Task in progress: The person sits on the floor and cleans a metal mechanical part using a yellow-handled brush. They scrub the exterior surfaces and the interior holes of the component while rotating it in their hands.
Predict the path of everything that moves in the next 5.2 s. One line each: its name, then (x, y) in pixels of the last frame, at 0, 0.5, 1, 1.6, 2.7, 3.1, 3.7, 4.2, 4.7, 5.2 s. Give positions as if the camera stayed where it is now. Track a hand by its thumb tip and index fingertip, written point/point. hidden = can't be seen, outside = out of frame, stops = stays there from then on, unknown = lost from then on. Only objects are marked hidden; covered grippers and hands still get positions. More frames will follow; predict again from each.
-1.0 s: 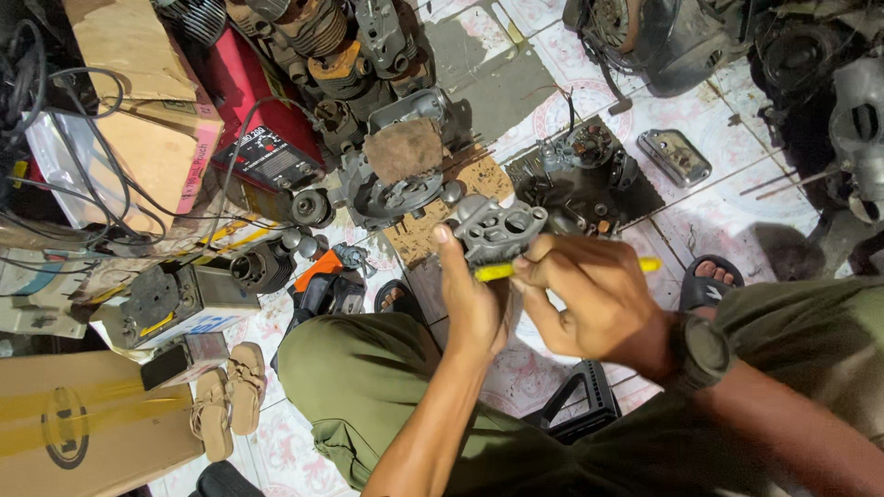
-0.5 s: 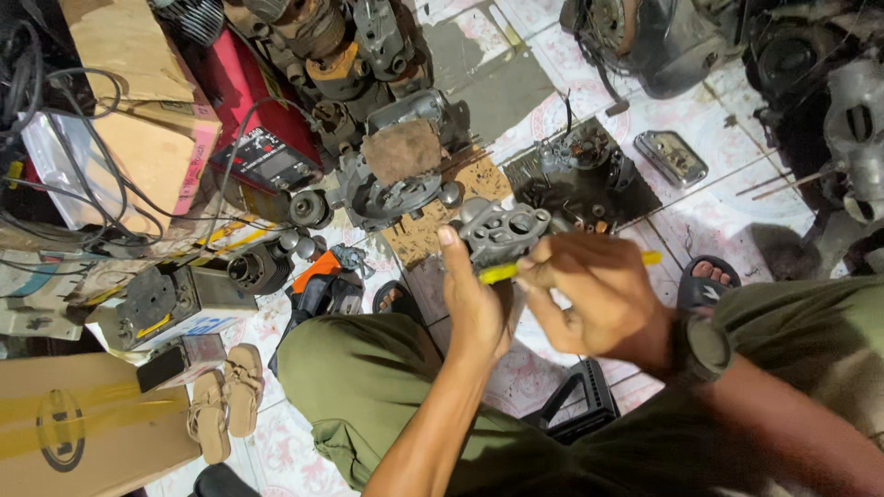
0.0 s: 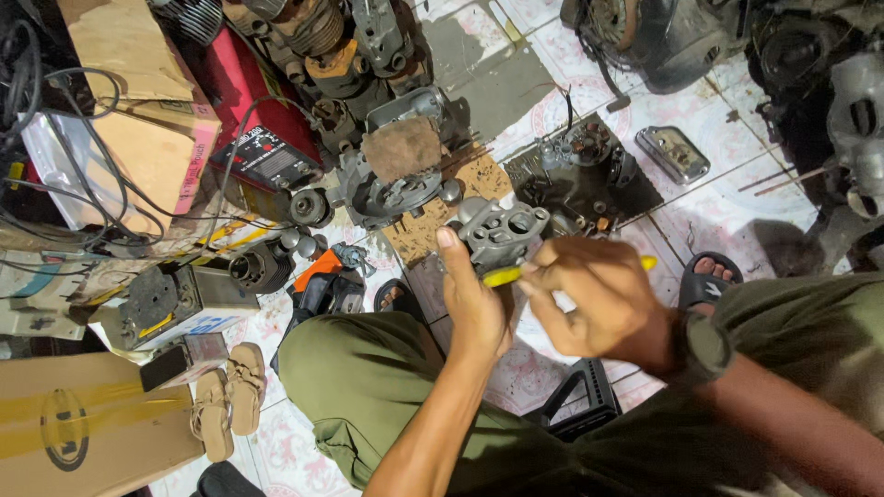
grey metal engine part with holes: (499, 233) (497, 237) (489, 238) (492, 240) (499, 239) (491, 240) (482, 242) (482, 243) (470, 242) (488, 242)
yellow-handled brush: (568, 269) (569, 273) (571, 272) (594, 253) (572, 267) (590, 257) (580, 274) (594, 261) (611, 240) (587, 255)
left hand: (444, 233)/(493, 222) (446, 236)/(485, 225) (439, 232)/(463, 213) (445, 238)/(489, 226) (438, 231)/(481, 218) (442, 236)/(482, 221) (432, 238)/(453, 209) (437, 245)/(459, 220) (396, 229)/(481, 210) (424, 228)/(493, 217)
right hand: (530, 277)/(540, 289) (534, 276)/(541, 287) (533, 283)/(543, 291) (550, 267)/(556, 274) (539, 278)/(541, 282) (548, 274)/(553, 277) (539, 289)/(544, 290) (550, 279)/(558, 284) (572, 239)/(581, 244) (549, 254)/(565, 263)

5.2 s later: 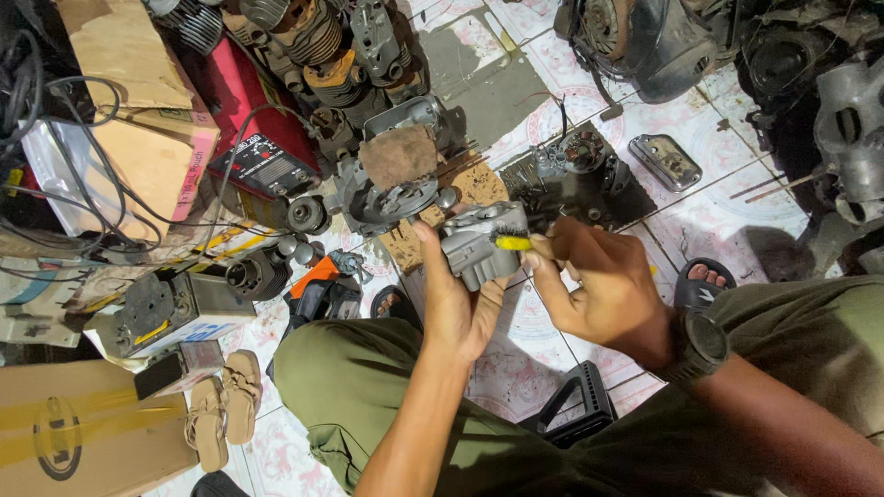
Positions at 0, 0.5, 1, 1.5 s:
yellow-handled brush: (575, 255) (586, 253) (550, 260) (561, 238)
left hand: (415, 231)/(484, 220) (415, 232)/(480, 223) (408, 238)/(466, 217) (402, 240)/(452, 215)
right hand: (538, 255)/(553, 263) (538, 258)/(546, 264) (528, 262)/(537, 262) (527, 240)/(540, 245)

